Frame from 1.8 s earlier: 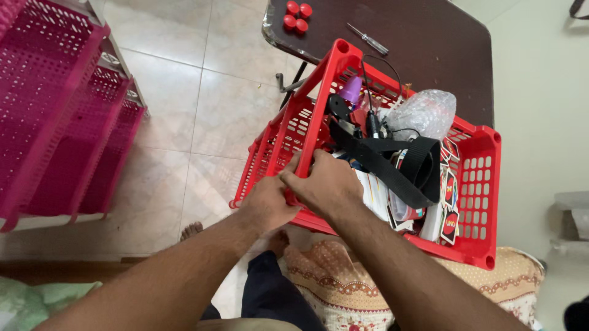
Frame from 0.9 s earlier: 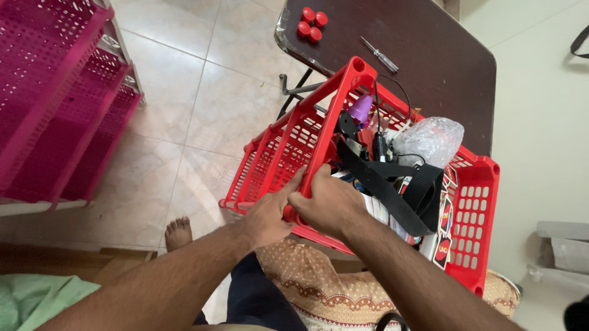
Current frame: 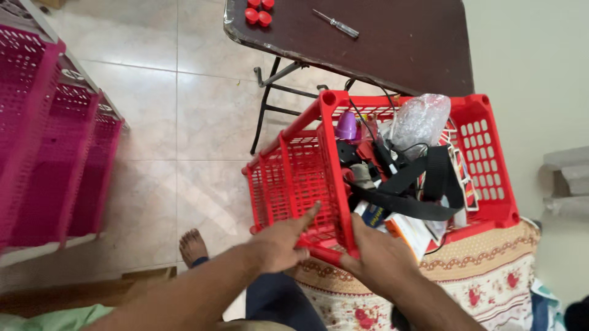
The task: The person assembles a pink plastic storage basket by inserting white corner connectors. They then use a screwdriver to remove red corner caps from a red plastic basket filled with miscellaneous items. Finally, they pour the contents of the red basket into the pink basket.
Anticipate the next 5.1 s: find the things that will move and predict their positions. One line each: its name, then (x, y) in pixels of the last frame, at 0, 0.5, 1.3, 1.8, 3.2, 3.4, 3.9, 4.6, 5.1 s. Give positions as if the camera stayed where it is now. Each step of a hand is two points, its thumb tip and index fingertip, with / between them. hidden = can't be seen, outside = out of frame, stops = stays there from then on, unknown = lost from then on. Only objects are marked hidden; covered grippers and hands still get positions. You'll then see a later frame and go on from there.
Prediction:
red plastic basket filled with miscellaneous items: (416, 170) (402, 199) (398, 196) (401, 196) (402, 211) (400, 210) (407, 217) (402, 218) (401, 216)
red tiered plastic rack: (293, 188) (288, 224) (276, 219) (283, 223) (298, 206) (297, 204) (300, 210) (302, 204) (300, 202)
left hand: (306, 255)/(309, 201) (291, 190)/(285, 147) (292, 178)/(299, 153) (292, 188)/(297, 175) (294, 209)/(295, 202) (295, 211)/(294, 204) (305, 220)/(312, 205) (300, 223)/(299, 216) (293, 225)/(297, 215)
right hand: (341, 257)/(350, 225) (330, 270)/(356, 244) (287, 172)/(305, 145) (294, 178)/(299, 166) (301, 199)/(317, 192) (297, 201)/(316, 193) (307, 205)/(321, 193) (305, 209)/(316, 198) (304, 207)/(318, 197)

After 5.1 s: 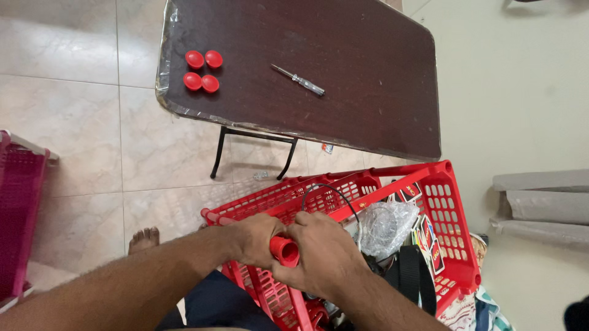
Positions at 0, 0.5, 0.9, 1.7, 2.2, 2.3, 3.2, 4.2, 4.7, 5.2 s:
red plastic basket filled with miscellaneous items: (388, 253) (387, 253) (386, 250) (374, 244) (350, 226) (347, 222) (342, 253) (331, 244) (330, 245) (328, 249)
red tiered plastic rack: (276, 239) (276, 237) (272, 234) (272, 278) (264, 287) (257, 284) (250, 322) hidden hidden hidden
left hand: (272, 269)/(275, 253) (268, 267)/(278, 255) (273, 269)/(288, 245) (273, 237)/(279, 224) (239, 211)/(249, 189) (230, 209)/(237, 189) (221, 259)/(239, 199) outside outside outside
right hand: (281, 270)/(296, 246) (277, 273)/(285, 248) (279, 277)/(279, 231) (299, 280)/(353, 230) outside outside outside outside outside outside

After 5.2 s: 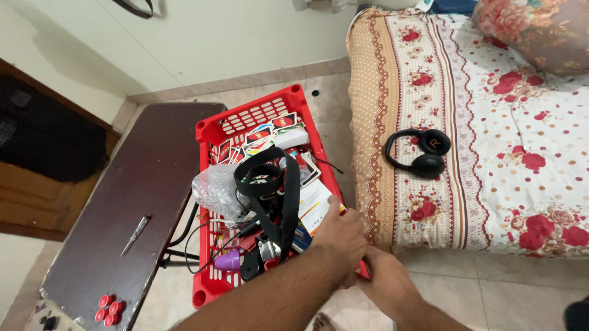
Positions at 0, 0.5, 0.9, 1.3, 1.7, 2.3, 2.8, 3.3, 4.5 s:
red plastic basket filled with miscellaneous items: (270, 193) (264, 201) (265, 206) (269, 204) (274, 198) (268, 199) (269, 205) (267, 207) (271, 197)
left hand: (342, 283)/(349, 242) (340, 291)/(351, 249) (344, 296)/(351, 254) (341, 295)/(349, 256) (337, 288)/(353, 251) (360, 285)/(359, 251) (360, 280)/(354, 260) (357, 283)/(357, 265) (356, 280)/(354, 255)
right hand: (350, 278)/(351, 256) (346, 280)/(352, 271) (343, 284)/(352, 274) (347, 286)/(353, 271) (367, 249)/(351, 266) (347, 245)/(337, 263) (333, 245)/(325, 261) (328, 245)/(322, 258) (336, 255)/(330, 257)

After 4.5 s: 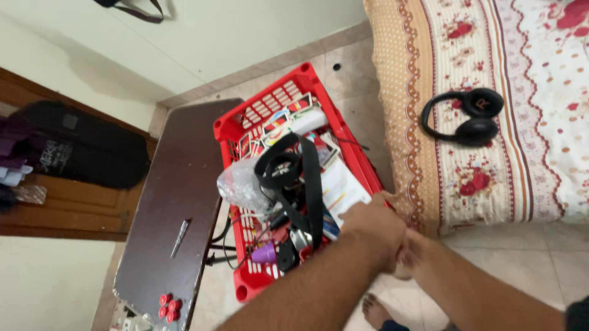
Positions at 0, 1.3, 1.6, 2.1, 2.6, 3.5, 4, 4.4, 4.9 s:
red plastic basket filled with miscellaneous items: (294, 177) (277, 154) (284, 139) (256, 95) (216, 127) (215, 139) (220, 144) (217, 138) (215, 122)
red tiered plastic rack: (359, 165) (369, 230) (371, 214) (291, 192) (287, 197) (285, 209) (290, 212) (286, 210) (278, 210)
left hand: (386, 266)/(384, 239) (360, 233)/(338, 185) (355, 210)/(321, 182) (358, 174)/(313, 183) (312, 155)/(279, 174) (297, 152)/(288, 171) (308, 166)/(290, 177) (305, 162)/(285, 173) (312, 147)/(291, 156)
right hand: (365, 233)/(359, 234) (377, 218)/(364, 190) (379, 203)/(376, 184) (346, 171)/(341, 155) (291, 160)/(257, 173) (284, 160)/(281, 182) (295, 159)/(289, 179) (290, 155)/(280, 182) (298, 156)/(253, 193)

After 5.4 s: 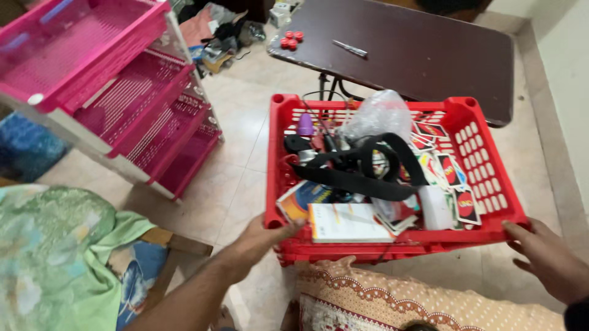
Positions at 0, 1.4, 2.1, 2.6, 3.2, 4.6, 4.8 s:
red plastic basket filled with miscellaneous items: (387, 173) (220, 120) (245, 123) (235, 127) (238, 120) (278, 128) (279, 126)
red tiered plastic rack: (341, 254) hidden (325, 181) (311, 193) (315, 188) (356, 160) (346, 180)
left hand: (299, 221)/(293, 222) (281, 213)/(309, 165) (293, 223)/(299, 213) (273, 227)/(287, 219) (268, 213)/(292, 206) (391, 112)/(361, 104) (385, 120)/(362, 111)
right hand: (506, 224)/(506, 226) (286, 238)/(301, 212) (296, 207)/(281, 203) (250, 217)/(238, 217) (258, 208)/(247, 210) (363, 140)/(342, 147) (363, 134)/(343, 138)

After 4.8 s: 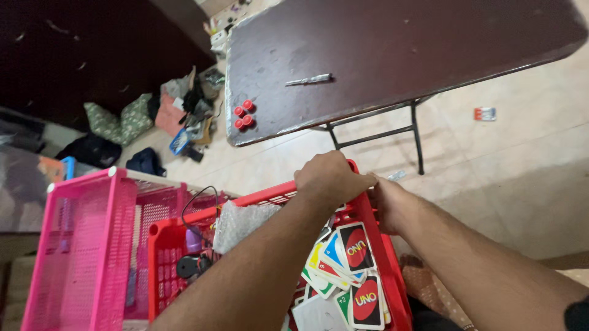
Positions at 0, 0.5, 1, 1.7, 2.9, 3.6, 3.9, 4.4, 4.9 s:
red plastic basket filled with miscellaneous items: (271, 262) (280, 263) (280, 262) (274, 261) (278, 262) (276, 271) (270, 274) (283, 276) (282, 275)
left hand: (374, 182)/(343, 179) (363, 173)/(340, 174) (358, 177)/(342, 175) (354, 177)/(340, 181) (361, 172)/(330, 183) (353, 173)/(316, 175) (354, 184)/(324, 183) (239, 216)/(229, 197) (169, 330)/(187, 330)
right hand: (368, 175)/(350, 194) (350, 162)/(335, 174) (344, 166)/(333, 180) (336, 165)/(326, 181) (339, 157)/(330, 174) (354, 166)/(344, 186) (384, 253)/(383, 272) (401, 294)/(400, 278) (406, 256)/(411, 265)

